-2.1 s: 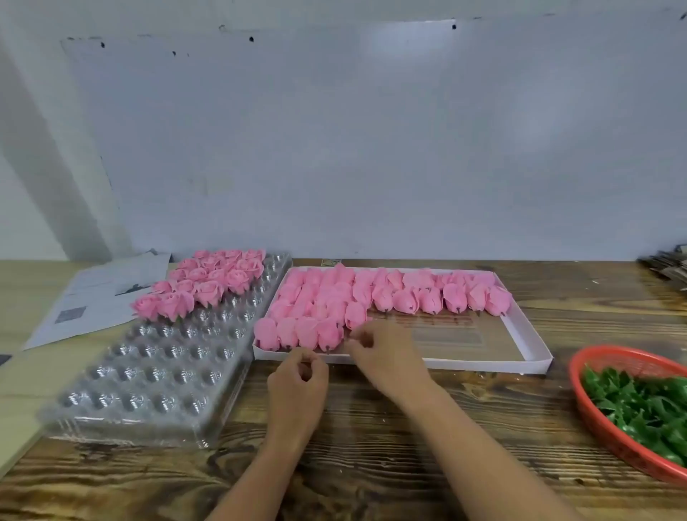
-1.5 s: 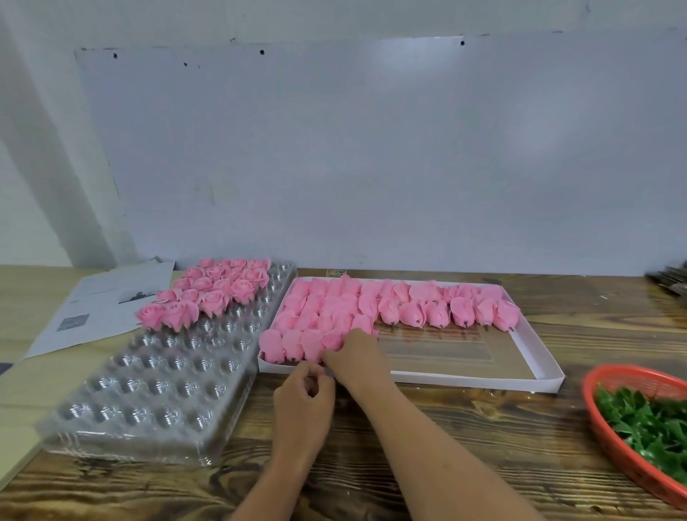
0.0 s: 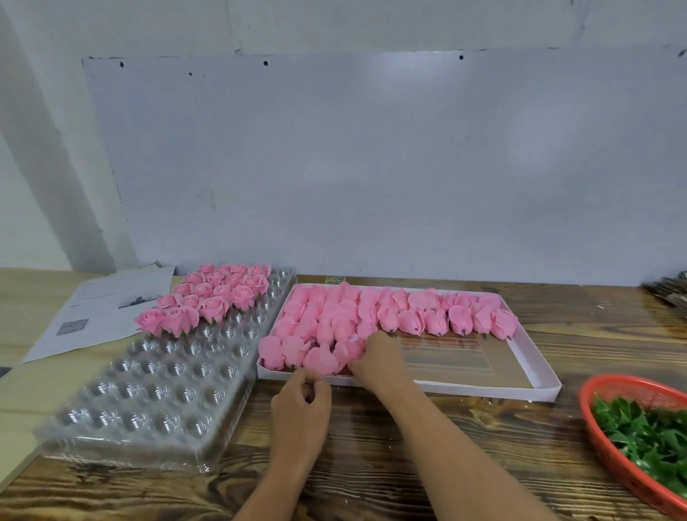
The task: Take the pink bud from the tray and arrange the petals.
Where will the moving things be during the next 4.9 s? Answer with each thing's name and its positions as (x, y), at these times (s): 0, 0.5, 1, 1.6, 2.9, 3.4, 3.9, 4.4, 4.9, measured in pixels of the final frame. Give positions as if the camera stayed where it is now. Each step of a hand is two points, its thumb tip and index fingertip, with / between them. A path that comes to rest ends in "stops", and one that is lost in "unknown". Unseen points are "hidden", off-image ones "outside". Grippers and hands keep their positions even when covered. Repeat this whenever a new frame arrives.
pink rose bud: (349, 350) (353, 354) (360, 355) (388, 339) (379, 384) (388, 385) (378, 387) (388, 378) (401, 383)
left hand: (321, 382)/(326, 393) (349, 381)/(349, 351) (342, 364)/(344, 349) (376, 349)/(370, 341) (389, 354)/(400, 365) (383, 349)/(409, 360) (374, 343)/(382, 371) (407, 361)/(401, 365) (414, 393)/(414, 369)
right hand: (359, 357)/(359, 362) (358, 358)/(364, 362) (359, 359)/(369, 362) (383, 354)/(384, 364) (374, 411)/(384, 367) (385, 398)/(383, 375) (370, 412)/(378, 374) (387, 394)/(395, 369) (410, 385)/(401, 376)

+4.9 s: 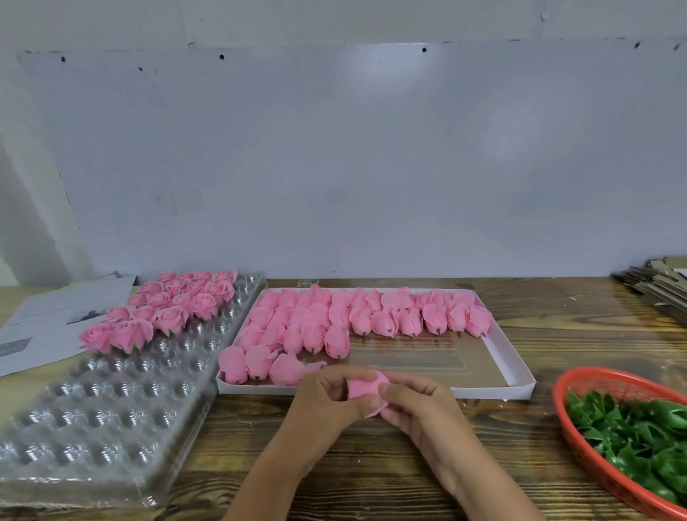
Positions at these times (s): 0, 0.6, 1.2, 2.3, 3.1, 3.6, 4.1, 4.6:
right hand: (378, 392)/(369, 383) (374, 383)/(373, 368) (384, 381)/(375, 377) (608, 420)/(556, 411) (583, 408)/(583, 400) (594, 409)/(564, 413) (607, 396)/(613, 394) (633, 392)/(628, 400)

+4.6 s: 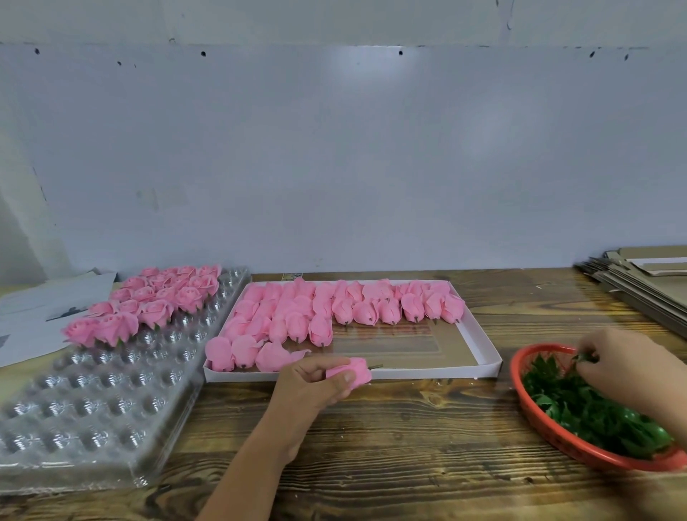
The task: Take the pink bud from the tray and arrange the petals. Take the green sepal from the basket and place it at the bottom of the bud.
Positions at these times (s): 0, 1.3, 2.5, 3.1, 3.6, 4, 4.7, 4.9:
green sepal: (585, 356) (591, 348) (383, 363) (380, 365) (373, 363) (372, 366) (369, 375) (368, 379)
left hand: (353, 375)/(354, 358) (354, 373)/(353, 355) (356, 373)/(356, 356) (357, 374)/(358, 357) (359, 366)/(359, 351) (367, 370)/(362, 355) (364, 377)/(363, 362) (363, 380)/(363, 363)
right hand: (583, 365)/(579, 372) (567, 359)/(564, 346) (391, 365)/(378, 352) (384, 365)/(381, 348) (375, 376)/(372, 353) (370, 382)/(369, 357) (376, 377)/(371, 370) (376, 380)/(372, 375)

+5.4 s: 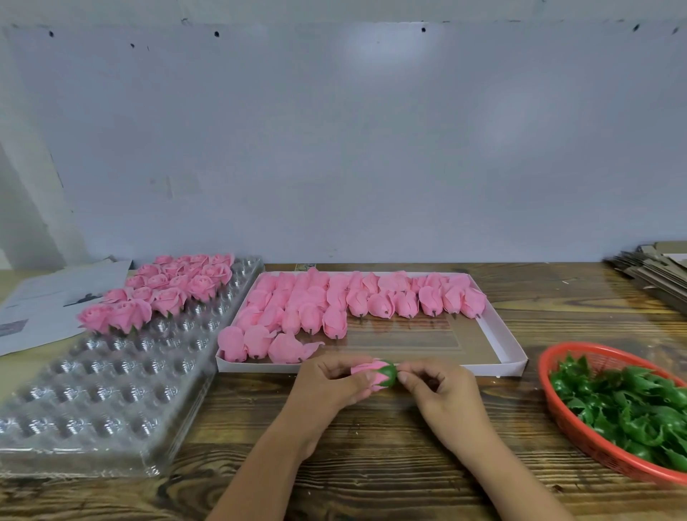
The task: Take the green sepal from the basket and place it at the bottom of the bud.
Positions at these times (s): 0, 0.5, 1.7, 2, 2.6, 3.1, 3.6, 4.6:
pink rose bud: (369, 373) (369, 381) (363, 363) (356, 366) (354, 365) (364, 367) (368, 384) (359, 383)
green sepal: (388, 375) (387, 381) (381, 375) (379, 380) (374, 391) (379, 393) hidden hidden
left hand: (378, 374)/(380, 360) (383, 379)/(383, 365) (404, 373)/(392, 348) (393, 362)/(401, 363) (391, 351)/(400, 359) (391, 358)/(407, 358) (375, 344)/(379, 331) (392, 365)/(398, 371)
right hand: (399, 376)/(390, 371) (396, 385)/(389, 387) (366, 385)/(358, 361) (362, 397)/(344, 384) (357, 402)/(354, 369) (364, 403)/(349, 392) (357, 404)/(345, 376) (361, 408)/(349, 387)

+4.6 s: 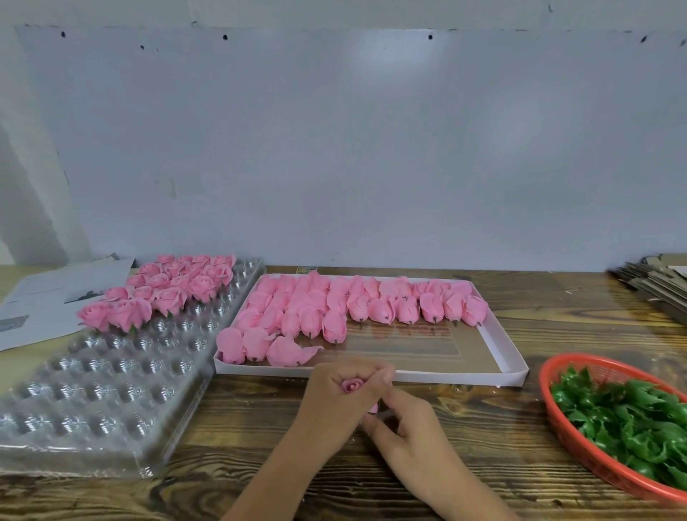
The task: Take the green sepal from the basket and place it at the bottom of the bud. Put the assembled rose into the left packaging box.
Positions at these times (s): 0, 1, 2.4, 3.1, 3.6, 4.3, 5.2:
pink rose bud: (356, 389) (356, 383) (331, 333) (197, 289) (195, 294) (196, 296) (192, 299)
left hand: (391, 372)/(397, 378) (395, 377)/(396, 362) (346, 350)/(330, 315) (204, 292)/(189, 275) (201, 301)/(185, 287) (205, 305)/(189, 293) (234, 304)/(234, 302)
right hand: (359, 415)/(347, 393) (359, 412)/(347, 390) (360, 402)/(376, 367) (373, 391)/(374, 369) (378, 385)/(372, 367) (381, 386)/(373, 365) (380, 390)/(371, 372)

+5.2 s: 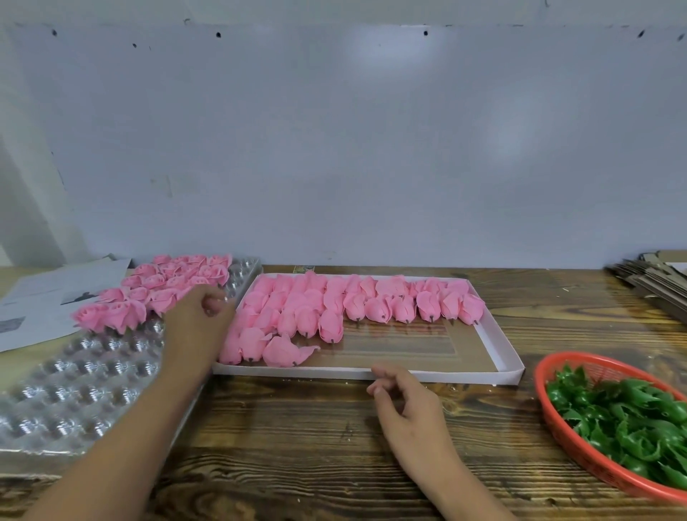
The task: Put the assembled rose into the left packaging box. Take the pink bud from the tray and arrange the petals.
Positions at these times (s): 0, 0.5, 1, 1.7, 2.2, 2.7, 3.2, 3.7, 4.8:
pink rose bud: (282, 352) (282, 352) (282, 352) (273, 354) (269, 354) (265, 350) (268, 352) (307, 330) (295, 377)
left hand: (230, 305)/(230, 303) (310, 365)/(311, 377) (311, 369)/(311, 367) (246, 363)/(255, 379) (248, 361)/(259, 375) (250, 361)/(259, 374) (248, 362)/(259, 374) (287, 343)/(287, 339) (337, 358)/(349, 360)
right hand: (376, 390)/(367, 372) (371, 397)/(366, 391) (368, 402)/(363, 400) (280, 362)/(299, 370) (284, 354)/(287, 355) (272, 353)/(276, 359) (286, 351)/(284, 349) (314, 341)/(316, 334) (307, 398)/(309, 383)

